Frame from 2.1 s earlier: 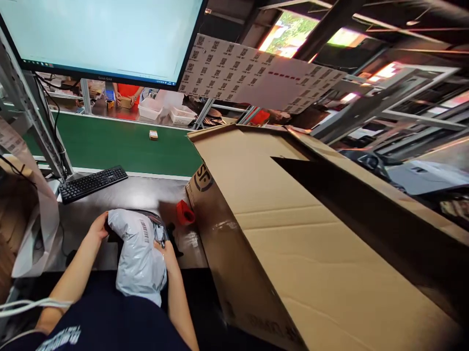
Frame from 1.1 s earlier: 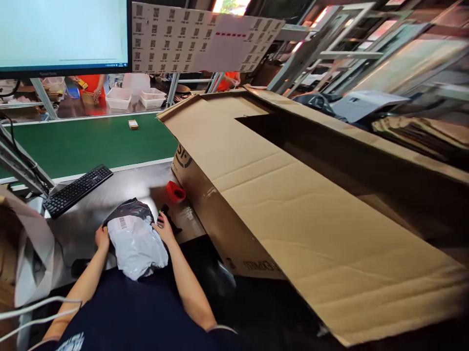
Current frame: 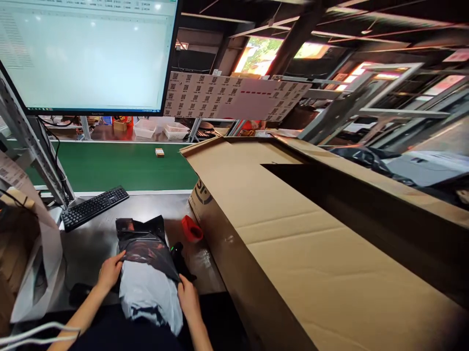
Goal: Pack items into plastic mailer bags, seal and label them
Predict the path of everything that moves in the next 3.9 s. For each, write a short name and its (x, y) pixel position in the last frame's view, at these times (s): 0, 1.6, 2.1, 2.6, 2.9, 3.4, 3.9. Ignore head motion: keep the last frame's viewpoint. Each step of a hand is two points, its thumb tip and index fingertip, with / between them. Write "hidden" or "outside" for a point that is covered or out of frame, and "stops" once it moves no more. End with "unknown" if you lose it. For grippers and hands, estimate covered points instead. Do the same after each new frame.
light gray plastic-wrapped parcel: (149, 291) (139, 170) (117, 177) (136, 200) hidden hidden hidden
black plastic mailer bag: (145, 247) (144, 200) (136, 200) (146, 204) (137, 239) stops
left hand: (119, 261)/(125, 250) (107, 181)/(108, 184) (96, 175)/(96, 177) (108, 201)/(112, 195) (109, 276)/(108, 259) (111, 273)/(113, 272) unknown
right hand: (181, 281)/(175, 271) (176, 180)/(175, 172) (177, 175)/(177, 169) (179, 206)/(179, 201) (160, 279)/(157, 272) unknown

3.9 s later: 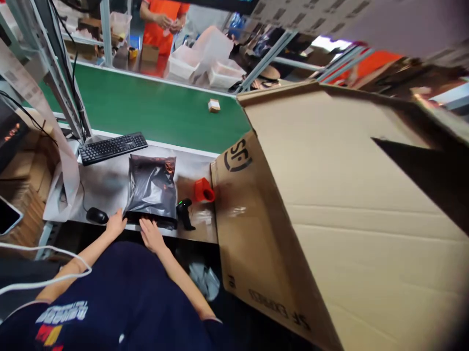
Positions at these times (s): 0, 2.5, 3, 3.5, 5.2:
thin adhesive backing strip: hidden (136, 229) (212, 279) (210, 279) hidden
right hand: (141, 230)/(138, 222) (152, 234)/(148, 235) (215, 277)/(210, 281) (196, 276)/(198, 274) (176, 223)/(172, 226)

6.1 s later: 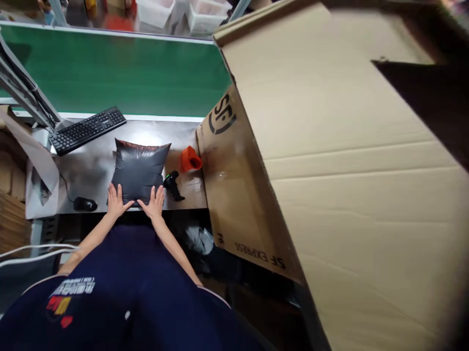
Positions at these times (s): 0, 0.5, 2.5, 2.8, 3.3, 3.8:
white shipping label: hidden hidden outside (98, 169) (134, 194) (138, 168)
left hand: (134, 200)/(122, 184) (119, 185)/(100, 173) unknown
right hand: (138, 198)/(151, 185) (139, 195)/(142, 183) outside (115, 175)/(116, 178) (141, 190)/(143, 188) (142, 168)/(145, 167)

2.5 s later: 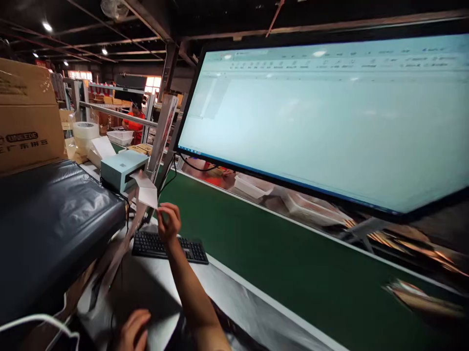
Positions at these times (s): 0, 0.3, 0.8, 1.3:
white shipping label: (148, 194) (172, 324) outside outside
right hand: (158, 212)/(157, 212) outside outside outside

